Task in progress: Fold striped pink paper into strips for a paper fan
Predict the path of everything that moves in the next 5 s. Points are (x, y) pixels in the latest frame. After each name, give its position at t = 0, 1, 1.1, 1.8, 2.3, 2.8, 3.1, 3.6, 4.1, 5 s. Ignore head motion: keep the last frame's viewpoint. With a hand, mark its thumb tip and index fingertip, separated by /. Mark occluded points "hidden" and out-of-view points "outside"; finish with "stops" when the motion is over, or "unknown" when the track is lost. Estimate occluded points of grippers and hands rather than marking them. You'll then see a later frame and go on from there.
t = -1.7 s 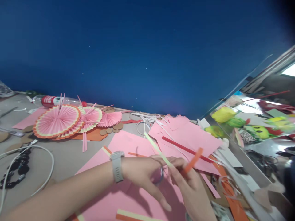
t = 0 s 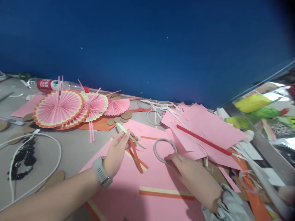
roll of double-sided tape: (165, 150) (188, 125) stops
pale yellow paper strip: (129, 135) (131, 135) (132, 135) (151, 141) (159, 149) (153, 155) (149, 157) (141, 175) (159, 153) (146, 168)
orange paper strip with white tape backing: (136, 155) (143, 154) (144, 154) (142, 151) (142, 128) stops
pink sheet with striped edges: (158, 166) (158, 166) (158, 166) (158, 166) (158, 166) (158, 166) (158, 166) (150, 181) (148, 177) (148, 177)
pink sheet with striped edges: (118, 184) (118, 184) (118, 184) (118, 184) (118, 184) (104, 170) (93, 164) (88, 158) (93, 150) (93, 150)
left hand: (130, 132)/(136, 137) (135, 135)/(138, 135) (136, 136)/(138, 134) (133, 134)/(135, 127) (137, 142)/(134, 124) (145, 172)/(148, 148) (136, 173)/(141, 151) (126, 154)/(137, 141) (139, 152)/(136, 161) (141, 163)/(138, 169)
right hand: (173, 163)/(167, 162) (196, 130)/(192, 130) (190, 132)/(186, 128) (161, 151)/(163, 157) (170, 161)/(170, 167) (165, 164)/(165, 171) (165, 168)/(166, 174) (163, 181)/(159, 186) (180, 152)/(179, 151) (153, 163)/(148, 168)

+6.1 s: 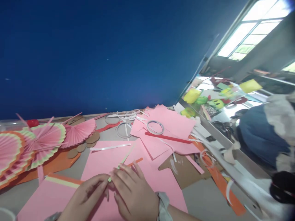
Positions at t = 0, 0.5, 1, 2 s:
pale yellow paper strip: (119, 166) (125, 157) (120, 159) (119, 159)
right hand: (116, 193)/(109, 174) (116, 189)/(111, 174) (115, 185)/(111, 174) (119, 185)/(109, 175)

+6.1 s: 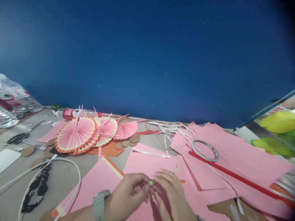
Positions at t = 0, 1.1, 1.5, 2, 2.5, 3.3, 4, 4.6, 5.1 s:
pale yellow paper strip: (152, 182) (155, 163) (154, 163) (155, 163) (155, 163) (155, 162) (156, 163) (157, 164) (156, 166)
left hand: (150, 186)/(154, 192) (148, 177)/(152, 185) (147, 179)/(151, 185) (149, 179)/(153, 184) (148, 179)/(154, 188) (148, 181)/(156, 184) (146, 182)/(153, 188) (146, 187)/(153, 191) (147, 190)/(153, 197)
right hand: (158, 196)/(154, 181) (159, 193)/(148, 175) (160, 196)/(149, 176) (159, 190)/(150, 174) (157, 195)/(149, 178) (159, 193)/(148, 176) (159, 195)/(149, 178) (158, 193)/(151, 183) (158, 188)/(153, 193)

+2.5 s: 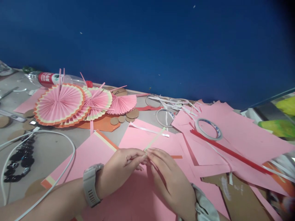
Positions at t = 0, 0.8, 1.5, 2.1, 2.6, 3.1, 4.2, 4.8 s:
left hand: (146, 155)/(151, 164) (145, 157)/(153, 160) (143, 158)/(149, 164) (142, 162)/(150, 166) (144, 165)/(149, 171) (147, 160)/(153, 167) (147, 158)/(156, 162) (146, 161)/(151, 164)
right hand: (154, 169)/(146, 154) (155, 168)/(146, 152) (156, 169)/(147, 155) (155, 168)/(148, 159) (155, 163)/(150, 168) (156, 166)/(146, 156) (158, 168)/(147, 153) (158, 169)/(146, 155)

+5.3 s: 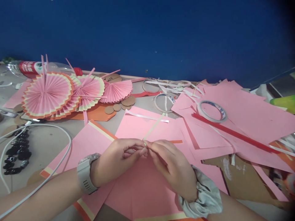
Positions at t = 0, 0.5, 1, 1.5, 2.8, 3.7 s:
pale yellow paper strip: (153, 127) (153, 127) (153, 127) (153, 127) (153, 130) (209, 113)
left hand: (144, 149)/(149, 151) (142, 149)/(149, 152) (142, 150)/(149, 150) (141, 150)/(148, 151) (142, 154)/(148, 158) unknown
right hand: (153, 153)/(144, 147) (154, 153)/(144, 147) (154, 154)/(143, 144) (154, 154)/(143, 145) (153, 150)/(150, 154) (231, 121)/(235, 138)

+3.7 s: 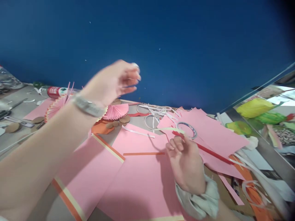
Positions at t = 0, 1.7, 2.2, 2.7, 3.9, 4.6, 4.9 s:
pale yellow paper strip: (172, 130) hidden hidden (147, 189) (139, 203) (177, 199) (155, 191)
left hand: (134, 66)/(138, 70) (160, 216)/(176, 215) unknown

